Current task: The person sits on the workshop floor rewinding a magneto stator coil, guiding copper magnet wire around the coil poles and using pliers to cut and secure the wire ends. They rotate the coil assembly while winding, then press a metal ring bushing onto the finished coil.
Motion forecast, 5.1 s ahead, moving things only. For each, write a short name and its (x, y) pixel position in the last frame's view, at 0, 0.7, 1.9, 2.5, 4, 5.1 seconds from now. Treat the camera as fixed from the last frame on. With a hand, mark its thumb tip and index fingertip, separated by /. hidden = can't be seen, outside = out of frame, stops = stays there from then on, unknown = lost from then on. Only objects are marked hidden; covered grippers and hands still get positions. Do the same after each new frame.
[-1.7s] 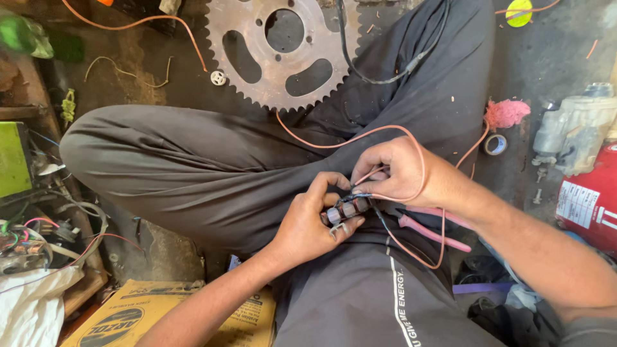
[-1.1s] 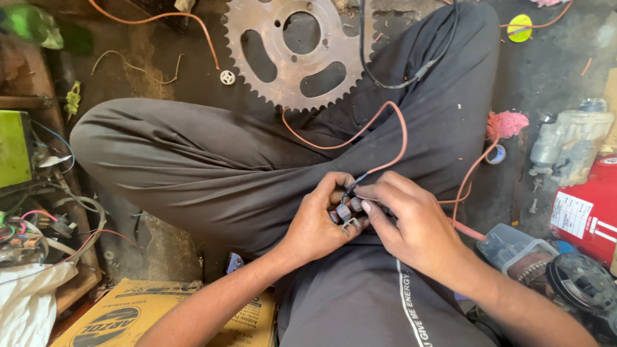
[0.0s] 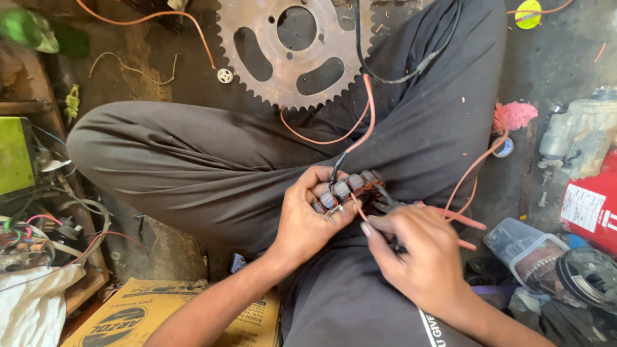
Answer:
magneto stator coil with orange lead wires: (347, 190) (355, 154) (366, 165) (361, 159) (369, 221) (380, 222)
left hand: (356, 203)/(344, 179) (341, 192)/(331, 150) (343, 222)/(339, 154) (379, 209)/(344, 162) (380, 243)/(387, 201) (398, 234)/(374, 208)
right hand: (368, 228)/(377, 225) (373, 227)/(384, 222) (383, 217)/(401, 201) (414, 207)/(424, 189) (412, 221)/(400, 205) (401, 215)/(395, 210)

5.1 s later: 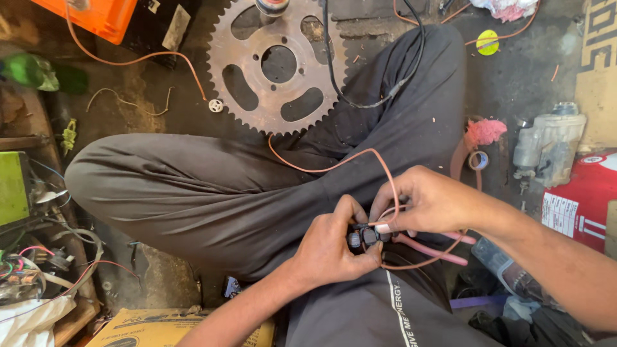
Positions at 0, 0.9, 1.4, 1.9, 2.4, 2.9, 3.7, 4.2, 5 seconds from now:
magneto stator coil with orange lead wires: (363, 236) (356, 241) (353, 233) (355, 230) (361, 223) (352, 216) (377, 223) (384, 226) (372, 223)
left hand: (380, 246)/(357, 223) (359, 251)/(349, 236) (362, 239)/(347, 203) (347, 204)/(360, 200) (356, 215)/(362, 211) (342, 211)/(349, 204) (363, 273)/(362, 221) (376, 256)/(375, 207) (354, 229)/(333, 189)
right hand: (382, 228)/(378, 224) (362, 226)/(362, 226) (358, 222)/(368, 209) (361, 225)/(366, 217) (373, 247)/(369, 236) (369, 241)/(374, 233) (394, 267)/(386, 229) (412, 260)/(395, 229) (399, 225)/(390, 218)

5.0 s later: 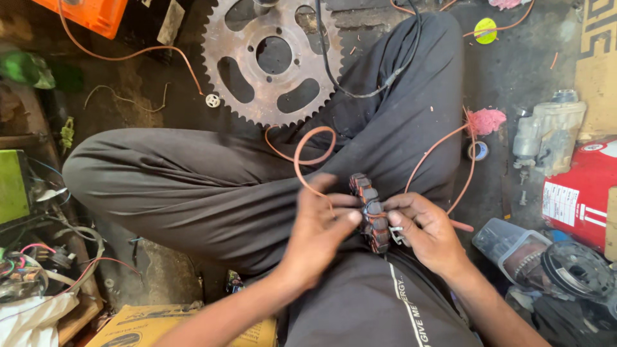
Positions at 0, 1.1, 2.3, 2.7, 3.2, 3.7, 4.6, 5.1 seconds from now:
magneto stator coil with orange lead wires: (370, 213) (379, 222) (459, 116) (554, 177) (497, 186) (505, 200) (486, 230) (490, 247)
left hand: (352, 219)/(331, 180) (370, 231)/(377, 213) (438, 130)/(412, 85) (542, 211)/(521, 156) (469, 218)/(456, 179) (449, 237)/(467, 184) (510, 222)/(520, 202) (514, 224)/(528, 206)
right hand: (398, 215)/(389, 208) (388, 207)/(384, 202) (584, 201)/outside (582, 176)/outside (499, 191)/(536, 144) (485, 198)/(521, 165) (489, 231)/(510, 193) (508, 243)/(527, 205)

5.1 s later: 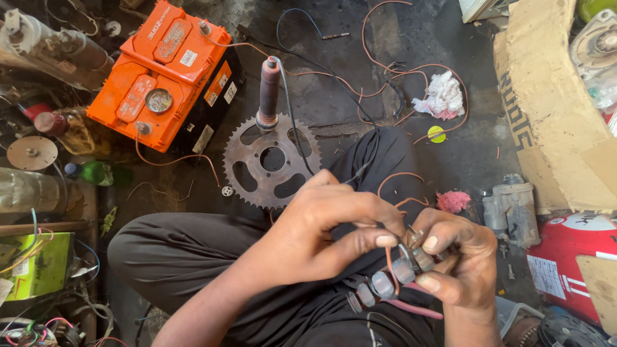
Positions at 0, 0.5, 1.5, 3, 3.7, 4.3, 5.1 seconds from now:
magneto stator coil with orange lead wires: (397, 273) (403, 278) (332, 273) (343, 273) (330, 238) (340, 257) (326, 245)
left hand: (385, 245)/(390, 234) (385, 249)/(389, 235) (325, 252)/(336, 253) (346, 255)/(351, 270) (332, 245)/(333, 208) (345, 275)/(344, 240) (340, 240)/(341, 224)
right hand: (427, 280)/(432, 249) (435, 282)/(443, 252) (347, 287)/(345, 266) (346, 292)/(350, 286) (349, 259)/(347, 240) (357, 286)/(363, 271) (335, 224)/(332, 220)

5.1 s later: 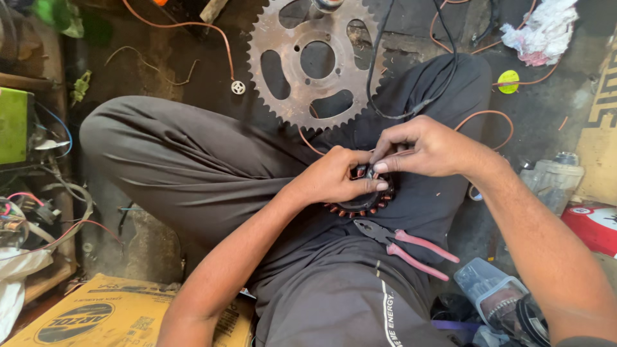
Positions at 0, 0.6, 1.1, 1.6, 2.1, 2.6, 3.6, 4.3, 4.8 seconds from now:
magneto stator coil with orange lead wires: (361, 191) (361, 191) (363, 192) (358, 188) (371, 192) (380, 196) (378, 204) (388, 225) (381, 230)
left hand: (381, 190)/(383, 170) (382, 187)/(379, 172) (382, 191)/(385, 163) (345, 191)/(374, 164) (361, 230)/(364, 175) (378, 230)/(377, 181) (367, 247)/(366, 198) (389, 267)/(377, 228) (383, 273)/(381, 237)
right hand: (381, 170)/(376, 164) (419, 168)/(416, 138) (393, 174)/(383, 161) (403, 209)/(396, 178) (406, 250)/(413, 235) (413, 244)/(420, 218) (410, 247)/(411, 231) (415, 262)/(419, 242) (422, 271)/(425, 245)

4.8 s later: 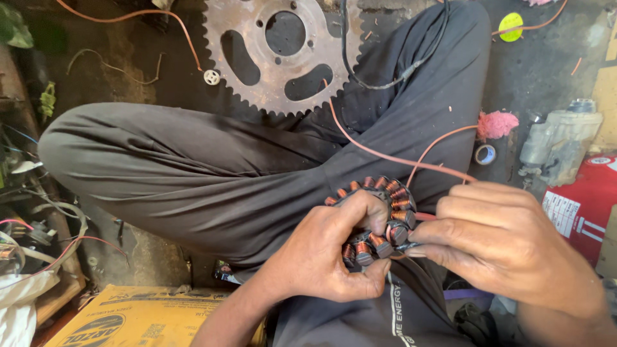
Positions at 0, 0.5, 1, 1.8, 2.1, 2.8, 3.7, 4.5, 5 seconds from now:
magneto stator coil with orange lead wires: (374, 220) (367, 225) (363, 217) (367, 230) (377, 205) (392, 200) (362, 207) (365, 194) (359, 193)
pink-handled pliers: (424, 218) (424, 218) (424, 218) (424, 218) (424, 218) (424, 218) (424, 218) (430, 234) (432, 215)
left hand: (380, 267)/(373, 228) (379, 267)/(376, 229) (373, 252)/(364, 217) (381, 243)/(363, 208) (384, 244)/(381, 188) (406, 250)/(388, 192) (355, 233)/(362, 207) (372, 218)/(359, 175) (368, 216)/(347, 177)
right hand: (424, 258)/(424, 231) (422, 264)/(411, 235) (419, 245)/(408, 218) (393, 230)/(379, 212) (419, 224)/(412, 205) (447, 263)/(455, 251) (387, 239)/(381, 217) (468, 264)/(445, 228) (450, 244)/(431, 212)

